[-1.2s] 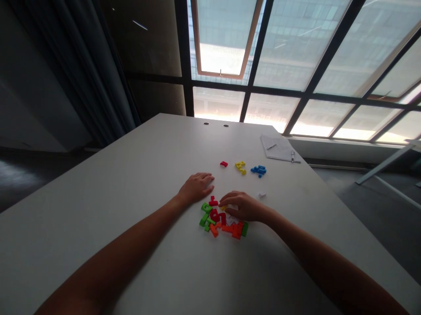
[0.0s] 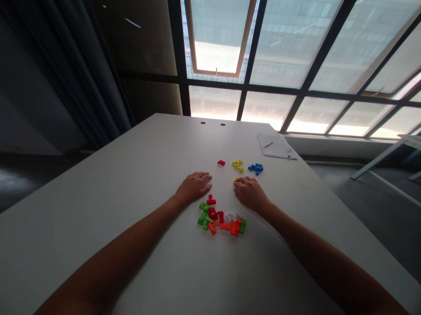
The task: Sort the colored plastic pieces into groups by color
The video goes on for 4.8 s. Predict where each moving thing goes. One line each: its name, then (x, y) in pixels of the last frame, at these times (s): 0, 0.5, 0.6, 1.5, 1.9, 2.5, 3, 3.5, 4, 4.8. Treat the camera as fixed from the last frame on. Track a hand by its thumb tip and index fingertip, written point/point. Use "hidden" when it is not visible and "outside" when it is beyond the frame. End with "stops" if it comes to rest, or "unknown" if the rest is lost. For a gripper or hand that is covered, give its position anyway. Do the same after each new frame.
yellow plastic piece: (236, 181) (238, 172) (239, 172) (237, 169) stops
red T-shaped plastic piece: (211, 200) (211, 200) (211, 200) (211, 200) (213, 201) (220, 176) (217, 165) stops
green ring-shaped plastic piece: (204, 207) (204, 207) (204, 207) (204, 207) (204, 207) (204, 207) (204, 207) (204, 207) (204, 206) (213, 193)
left hand: (210, 185)/(212, 179) (209, 185)/(212, 179) (209, 186)/(212, 179) (210, 185)/(212, 179) (210, 185)/(212, 179) (210, 185)/(212, 178) (210, 185)/(212, 179) (210, 186)/(213, 181) (212, 202)/(213, 200) (214, 189)/(212, 186)
right hand: (236, 189)/(235, 189) (237, 181)/(237, 178) (237, 181)/(238, 179) (224, 191)/(218, 192) (220, 200)/(210, 203) (222, 184)/(217, 174) (218, 173)/(216, 163) (226, 194)/(220, 193) (228, 196)/(222, 196) (223, 200)/(215, 200)

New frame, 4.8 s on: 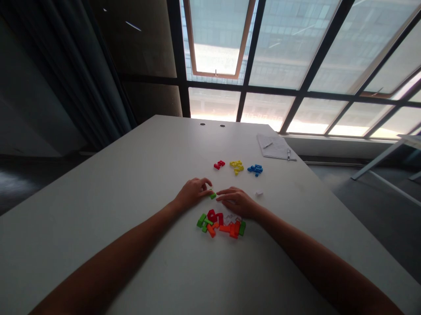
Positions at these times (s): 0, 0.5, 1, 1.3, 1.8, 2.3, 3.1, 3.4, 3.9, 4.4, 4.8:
green ring-shaped plastic piece: (213, 195) (217, 186) (218, 183) stops
red L-shaped plastic piece: (220, 218) (220, 218) (220, 218) (220, 221) (221, 211) (230, 193) (226, 173) (223, 166) (219, 168) stops
white plastic piece: (236, 219) (236, 219) (236, 219) (236, 219) (236, 219) (236, 219) (236, 219) (236, 219) (236, 219) (235, 217) (236, 210)
right hand: (223, 202)/(214, 202) (222, 196)/(216, 191) (223, 211)/(218, 211) (221, 218)/(218, 216) (218, 206)/(217, 206) (230, 188)/(228, 189) (226, 184)/(224, 178) (223, 175)/(221, 171) (231, 191)/(226, 190) (237, 217)/(232, 217) (237, 209)/(232, 209)

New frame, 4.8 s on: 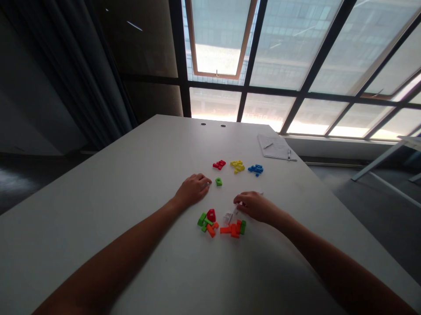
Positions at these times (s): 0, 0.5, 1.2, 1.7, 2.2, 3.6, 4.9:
white plastic piece: (237, 209) (271, 196) stops
white ring-shaped plastic piece: (228, 217) (228, 217) (228, 217) (228, 217) (228, 218) (262, 196) (262, 198)
green plastic piece: (243, 227) (243, 227) (243, 227) (243, 227) (243, 227) (243, 227) (246, 219)
right hand: (238, 208)/(233, 208) (273, 193)/(269, 195) (259, 201)/(253, 197) (236, 221)/(230, 224) (228, 218)/(226, 219) (267, 193)/(264, 196) (249, 231)/(236, 218)

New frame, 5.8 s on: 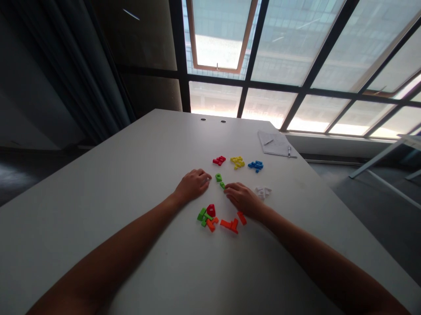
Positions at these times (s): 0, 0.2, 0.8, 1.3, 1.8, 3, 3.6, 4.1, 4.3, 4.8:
orange plastic piece: (242, 219) (242, 219) (242, 215) (237, 195) (236, 189) (239, 178) stops
orange plastic piece: (234, 226) (234, 226) (234, 226) (234, 226) (234, 226) (237, 214) (238, 184) stops
orange plastic piece: (226, 224) (226, 224) (226, 224) (226, 224) (226, 224) (226, 224) (226, 224) (226, 222) (234, 202) (241, 191)
right hand: (228, 195)/(222, 195) (227, 197)/(217, 191) (241, 225)/(234, 216) (235, 200)/(231, 189) (238, 195)/(235, 195) (237, 221)/(235, 213) (241, 189)/(236, 184) (227, 227)/(229, 218) (233, 205)/(231, 204) (240, 194)/(237, 194)

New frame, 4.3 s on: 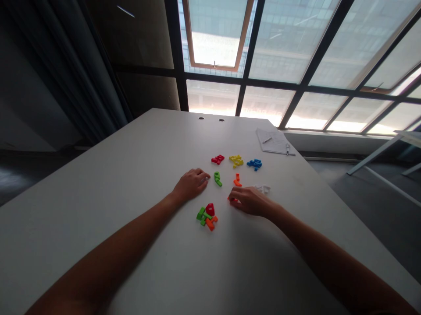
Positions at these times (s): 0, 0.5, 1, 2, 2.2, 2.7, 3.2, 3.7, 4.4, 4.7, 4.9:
orange plastic piece: (233, 200) (240, 190) stops
orange T-shaped plastic piece: (210, 224) (210, 224) (212, 223) (235, 191) stops
red ring-shaped plastic piece: (210, 209) (210, 209) (210, 209) (210, 209) (210, 201) (202, 190) (203, 161) (213, 157) stops
green T-shaped plastic piece: (205, 218) (205, 218) (205, 218) (205, 218) (205, 218) (205, 218) (205, 218) (205, 218) (214, 212) (217, 195) (217, 189)
left hand: (206, 181)/(210, 178) (206, 182)/(210, 178) (207, 181)/(210, 178) (206, 181)/(210, 178) (207, 181)/(210, 178) (192, 169)/(198, 169) (197, 173)/(203, 173) (204, 179)/(208, 180) stops
right hand: (231, 203)/(230, 203) (239, 192)/(236, 192) (223, 227)/(215, 226) (231, 205)/(222, 201) (229, 213)/(212, 205) (215, 196)/(204, 192) (209, 165)/(206, 166) (220, 156)/(214, 156) (218, 226)/(216, 223) (223, 205)/(218, 205) (223, 198)/(218, 198)

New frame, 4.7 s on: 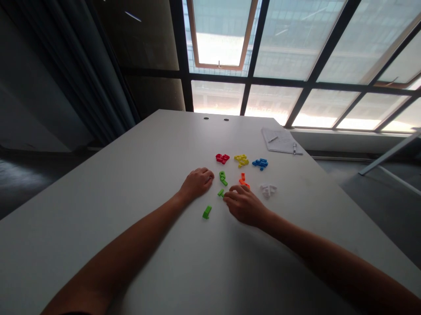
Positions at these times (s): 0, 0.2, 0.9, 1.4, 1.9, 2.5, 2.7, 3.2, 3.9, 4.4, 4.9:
green T-shaped plastic piece: (222, 194) (223, 188) (224, 184) stops
green bar-shaped plastic piece: (207, 212) (207, 212) (207, 212) (207, 212) (217, 209) (216, 188) (217, 184) (216, 181) stops
left hand: (211, 179)/(213, 179) (211, 179)/(214, 179) (212, 179)/(214, 180) (211, 179)/(214, 180) (211, 178)/(213, 179) (209, 176)/(213, 176) (211, 179)/(213, 178) (213, 184)/(215, 181) (212, 180)/(213, 179) (215, 200)/(205, 206) (227, 249)/(232, 208)
right hand: (229, 204)/(224, 204) (229, 197)/(224, 197) (228, 186)/(229, 184) (222, 198)/(220, 195) (217, 213)/(214, 210) (218, 200)/(214, 189) (218, 199)/(215, 188) (218, 207)/(219, 210) (219, 203)/(222, 197) (240, 230)/(229, 219) (238, 248)/(235, 208)

